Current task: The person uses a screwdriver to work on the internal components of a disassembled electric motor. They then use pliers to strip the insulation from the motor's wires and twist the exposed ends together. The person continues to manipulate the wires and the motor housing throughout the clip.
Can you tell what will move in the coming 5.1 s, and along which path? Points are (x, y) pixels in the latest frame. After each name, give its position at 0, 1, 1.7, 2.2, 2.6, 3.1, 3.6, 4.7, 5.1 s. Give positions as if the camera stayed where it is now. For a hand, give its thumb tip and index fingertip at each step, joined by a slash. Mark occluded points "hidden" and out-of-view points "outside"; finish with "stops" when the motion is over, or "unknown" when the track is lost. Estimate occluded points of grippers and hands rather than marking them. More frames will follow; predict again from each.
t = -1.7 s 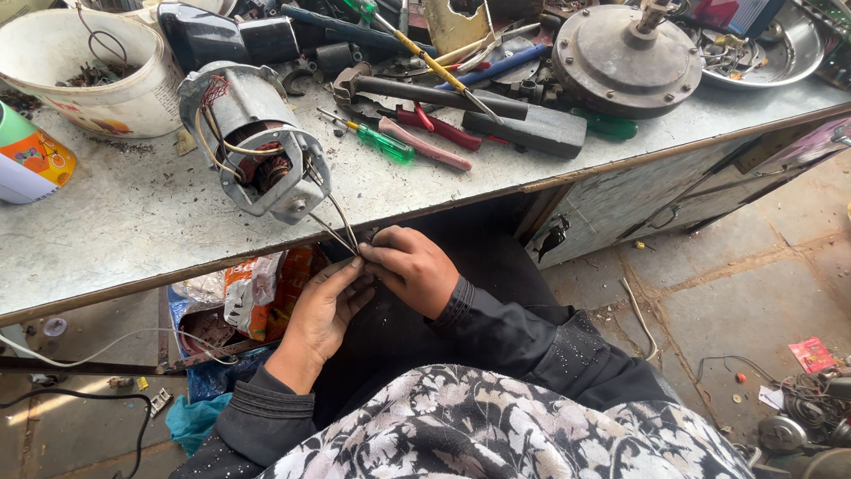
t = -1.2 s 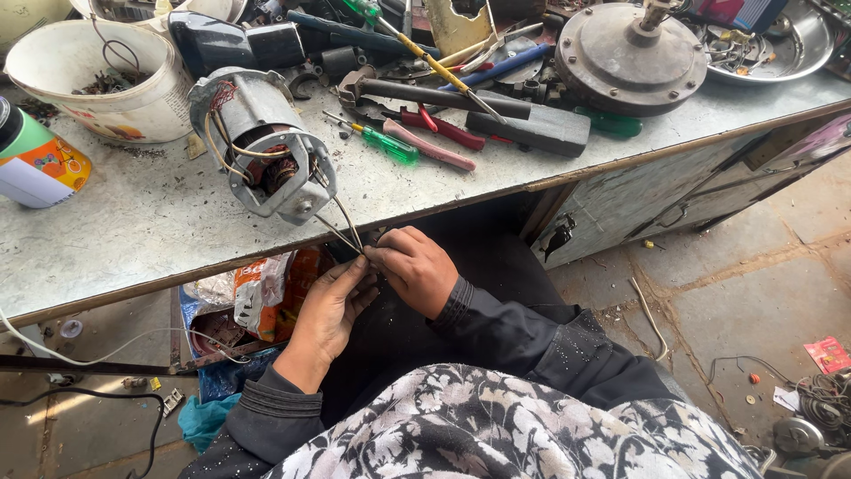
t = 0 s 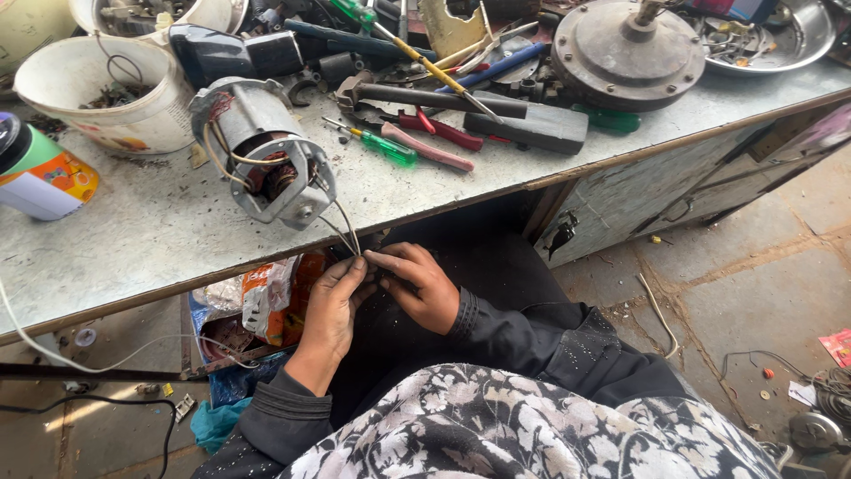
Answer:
silver electric motor with wires: (262, 150) (262, 150) (248, 162) (242, 167) (250, 168) (254, 166) (256, 198) (270, 217) (267, 224)
left hand: (360, 262)/(372, 259) (319, 240)/(288, 213) (311, 210)/(291, 196) (252, 237)/(249, 210) (282, 246)/(260, 210) (284, 242)/(273, 210) (285, 244)/(247, 222) (287, 233)/(216, 208) (309, 227)/(232, 164)
right hand: (385, 285)/(369, 252) (395, 273)/(385, 246) (399, 277)/(388, 251) (400, 280)/(390, 255) (402, 282)/(391, 258) (401, 279)/(390, 258) (408, 278)/(398, 254) (305, 246)/(269, 138) (311, 252)/(275, 141)

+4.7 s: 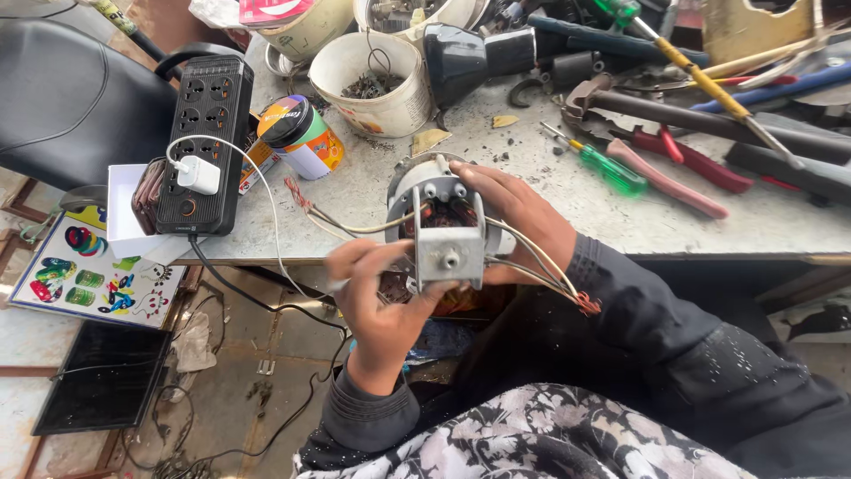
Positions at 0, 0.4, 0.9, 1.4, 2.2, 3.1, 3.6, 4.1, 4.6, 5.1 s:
silver electric motor with wires: (447, 224) (443, 222) (423, 219) (428, 224) (423, 227) (413, 233) (390, 213) (426, 232) (432, 241) (429, 225)
left hand: (456, 275)/(398, 240) (478, 274)/(420, 206) (425, 228)/(344, 172) (412, 247)/(333, 166) (413, 243)/(350, 172) (319, 245)/(328, 188) (324, 244)/(319, 212) (379, 236)/(342, 200) (375, 248)/(352, 201) (373, 221)/(343, 186)
right hand: (470, 278)/(462, 170) (475, 286)/(467, 176) (456, 294)/(473, 172) (463, 295)/(473, 170) (467, 305)/(473, 175) (474, 282)/(473, 162) (475, 251)/(493, 153) (490, 250)/(504, 145) (487, 246)/(494, 160) (489, 247)/(491, 165)

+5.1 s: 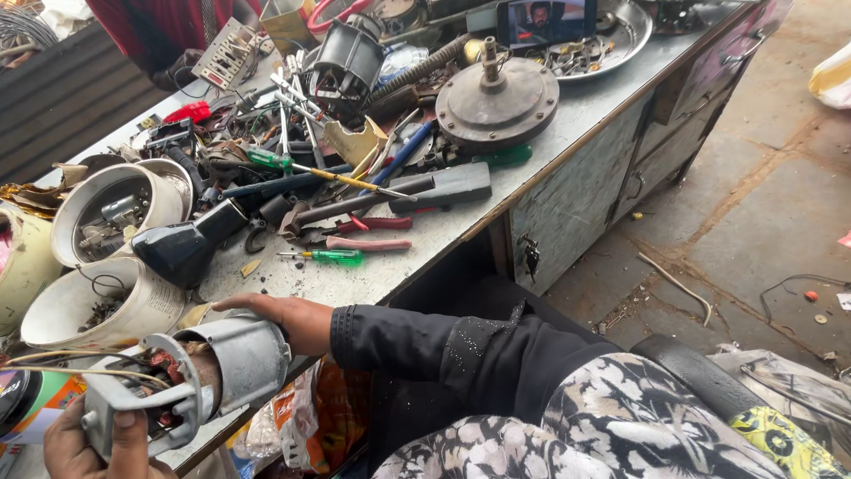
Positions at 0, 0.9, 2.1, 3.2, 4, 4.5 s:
silver electric motor with wires: (189, 378) (188, 377) (194, 363) (192, 360) (188, 358) (182, 363)
left hand: (126, 409)/(85, 405) (172, 406)/(88, 396) (189, 383)/(106, 372) (233, 381)/(93, 378) (224, 373)/(91, 381) (220, 376)/(82, 383)
right hand: (263, 363)/(213, 305) (264, 374)/(224, 293) (269, 358)/(228, 292) (262, 356)/(230, 291) (262, 362)/(226, 297) (255, 362)/(220, 296)

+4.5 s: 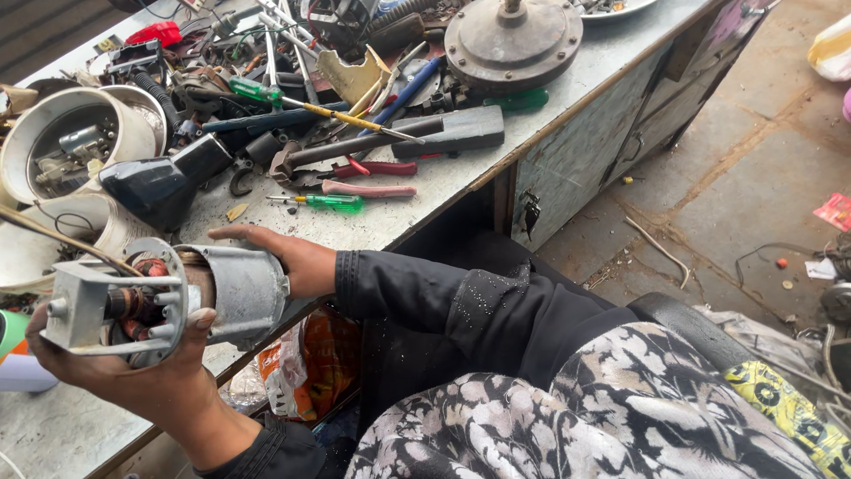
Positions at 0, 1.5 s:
silver electric motor with wires: (173, 301) (156, 295)
left hand: (220, 315)/(56, 318) (179, 299)/(33, 320)

